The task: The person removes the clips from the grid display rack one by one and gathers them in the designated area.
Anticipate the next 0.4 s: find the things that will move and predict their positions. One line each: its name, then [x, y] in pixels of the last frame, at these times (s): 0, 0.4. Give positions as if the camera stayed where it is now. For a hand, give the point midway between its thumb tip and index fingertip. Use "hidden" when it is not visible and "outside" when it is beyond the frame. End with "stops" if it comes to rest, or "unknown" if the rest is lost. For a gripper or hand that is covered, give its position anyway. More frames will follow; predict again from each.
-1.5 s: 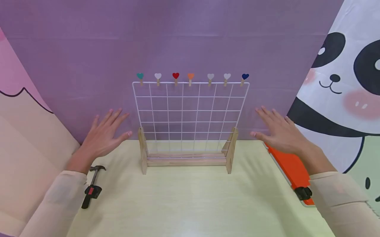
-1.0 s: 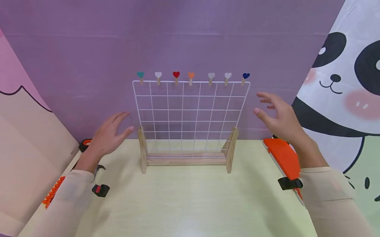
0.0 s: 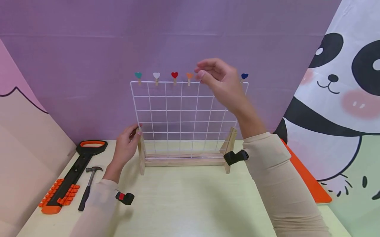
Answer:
right hand: [205, 72] [174, 62]

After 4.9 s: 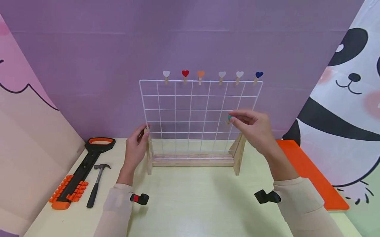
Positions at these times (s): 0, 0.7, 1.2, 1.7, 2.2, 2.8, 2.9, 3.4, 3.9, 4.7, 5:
teal heart clip: [229, 118] [247, 144] [251, 156] [248, 165] [247, 170] stops
right hand: [236, 117] [252, 142] [255, 153] [252, 161] [250, 167] [249, 167] [249, 167] [250, 167] [256, 160] [246, 136] [238, 115]

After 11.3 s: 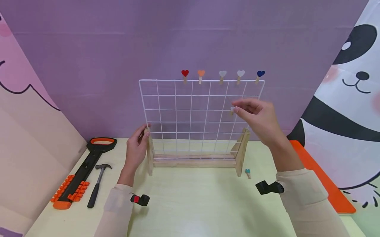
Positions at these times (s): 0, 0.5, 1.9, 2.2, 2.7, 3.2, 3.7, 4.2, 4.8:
white heart clip: [233, 110] [241, 126] [258, 161] [258, 165] [258, 171] [256, 171] stops
right hand: [238, 108] [246, 123] [262, 157] [262, 159] [260, 165] [260, 167] [259, 167] [259, 168] [262, 164]

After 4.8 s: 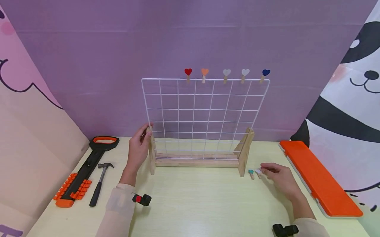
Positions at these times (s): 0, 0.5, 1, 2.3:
right hand: [265, 164] [266, 146] [260, 126] [234, 64]

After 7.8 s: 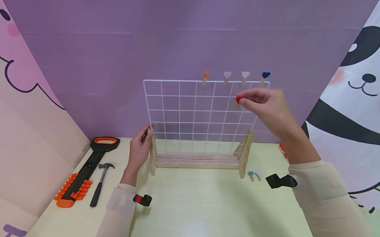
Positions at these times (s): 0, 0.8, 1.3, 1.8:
red heart clip: [238, 101] [253, 124] [259, 140] [262, 155]
right hand: [243, 101] [258, 123] [264, 138] [266, 152]

